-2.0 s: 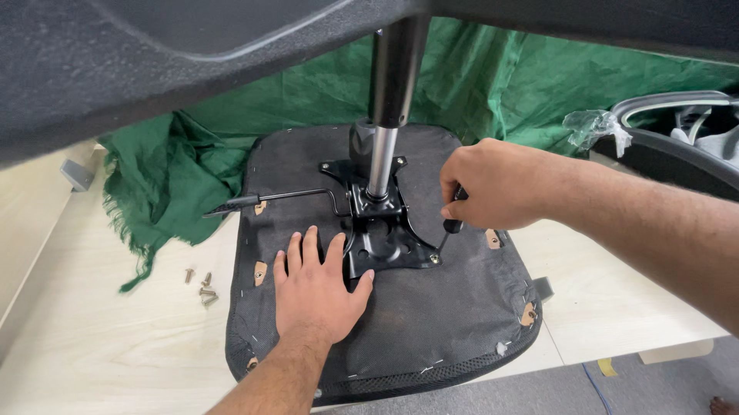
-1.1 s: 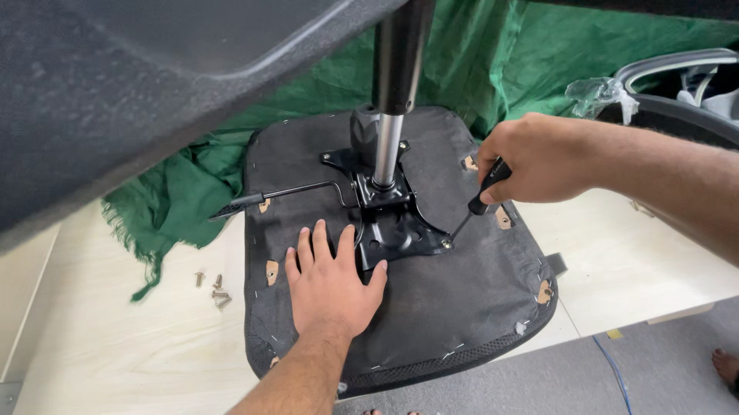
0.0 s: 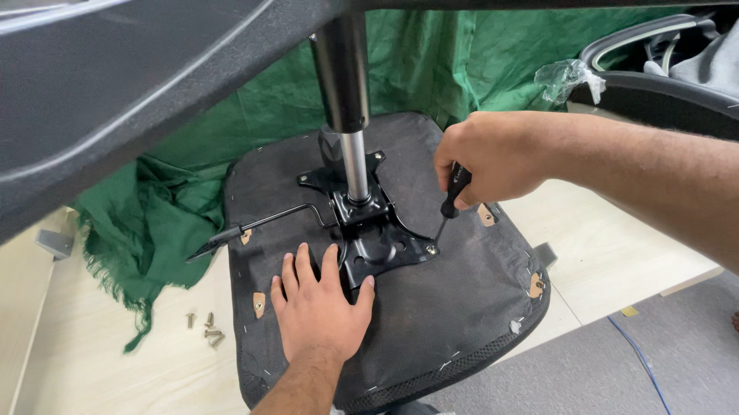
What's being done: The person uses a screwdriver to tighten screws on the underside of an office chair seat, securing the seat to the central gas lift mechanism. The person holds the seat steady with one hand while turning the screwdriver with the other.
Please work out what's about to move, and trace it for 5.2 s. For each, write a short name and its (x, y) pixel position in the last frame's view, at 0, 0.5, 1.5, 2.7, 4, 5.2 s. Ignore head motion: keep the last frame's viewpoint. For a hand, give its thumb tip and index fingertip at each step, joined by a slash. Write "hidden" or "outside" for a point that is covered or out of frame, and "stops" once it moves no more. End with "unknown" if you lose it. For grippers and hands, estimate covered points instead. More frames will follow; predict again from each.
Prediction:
right hand: (459, 209)/(455, 191) (447, 210)/(455, 195) (466, 205)/(449, 196) (464, 210)/(445, 207) (457, 210)/(453, 200) (457, 207)/(455, 199)

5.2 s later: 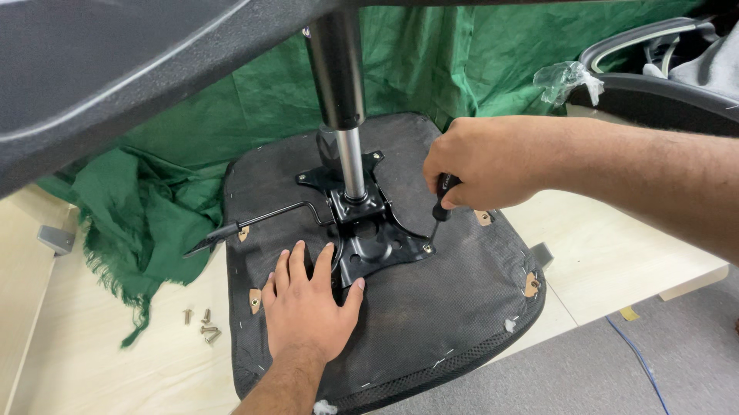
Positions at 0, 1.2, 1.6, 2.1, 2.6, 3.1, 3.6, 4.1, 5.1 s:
right hand: (449, 203)/(447, 195) (437, 194)/(443, 187) (446, 196)/(453, 188) (456, 206)/(456, 191) (453, 203)/(452, 189) (445, 198)/(448, 185) (447, 196)/(452, 185) (441, 198)/(446, 185) (453, 203)/(446, 188)

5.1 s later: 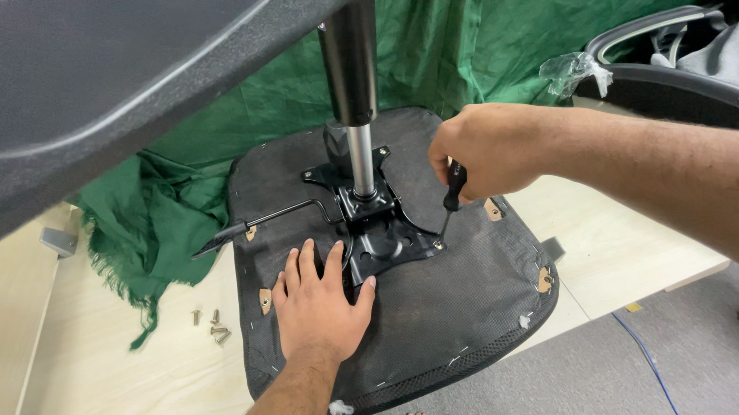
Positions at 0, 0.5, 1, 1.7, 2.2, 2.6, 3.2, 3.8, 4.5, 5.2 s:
right hand: (468, 199)/(460, 185) (445, 200)/(451, 181) (451, 205)/(460, 176) (460, 204)/(452, 191) (459, 212)/(453, 202) (471, 204)/(451, 198) (464, 210)/(448, 202) (481, 205)/(468, 193) (475, 200)/(448, 195) (472, 200)/(448, 196)

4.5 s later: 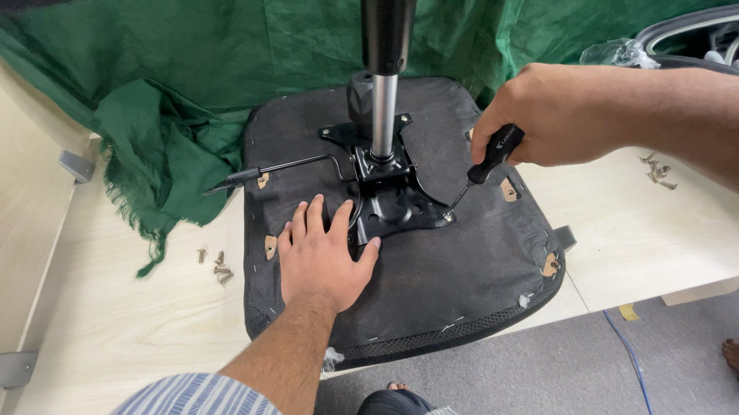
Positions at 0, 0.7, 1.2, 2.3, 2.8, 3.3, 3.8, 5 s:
right hand: (504, 168)/(475, 161) (501, 168)/(475, 162) (488, 173)/(469, 167) (479, 176)/(472, 165) (492, 180)/(470, 176) (481, 177)/(463, 161) (502, 177)/(488, 168) (492, 169)/(491, 159)

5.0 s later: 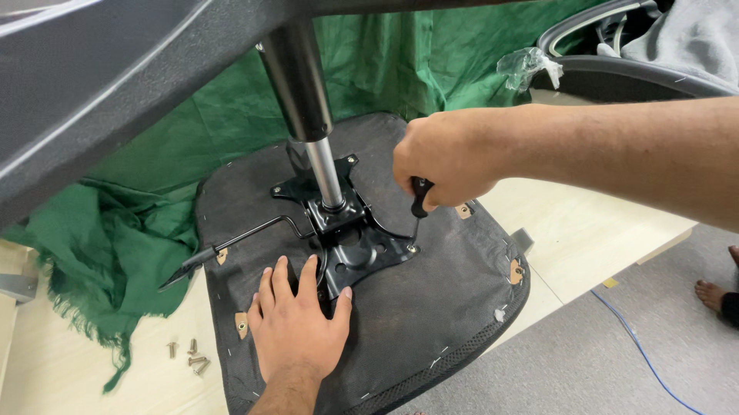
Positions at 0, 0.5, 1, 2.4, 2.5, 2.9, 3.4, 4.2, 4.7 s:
right hand: (431, 205)/(429, 195) (418, 206)/(430, 182) (424, 202)/(412, 190) (428, 207)/(440, 193) (436, 214)/(447, 199) (430, 209)/(414, 197) (409, 208)/(413, 190) (401, 211)/(411, 199) (406, 210)/(421, 199)

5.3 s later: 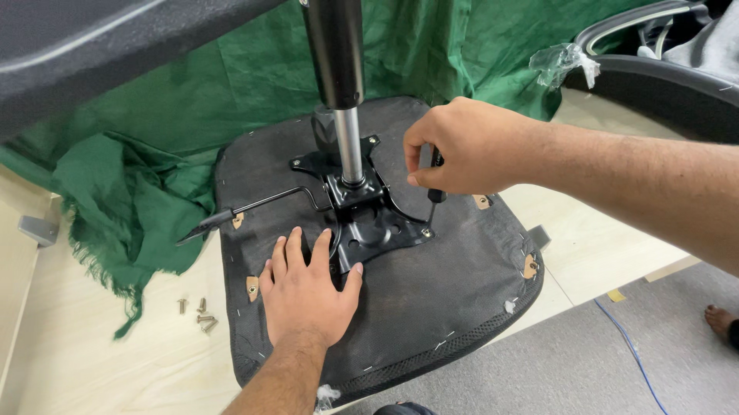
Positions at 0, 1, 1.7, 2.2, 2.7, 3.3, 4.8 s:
right hand: (413, 185)/(425, 176) (447, 190)/(456, 174) (430, 191)/(441, 176) (437, 207)/(432, 187) (448, 186)/(453, 170) (460, 194)/(448, 182) (440, 201)/(433, 181)

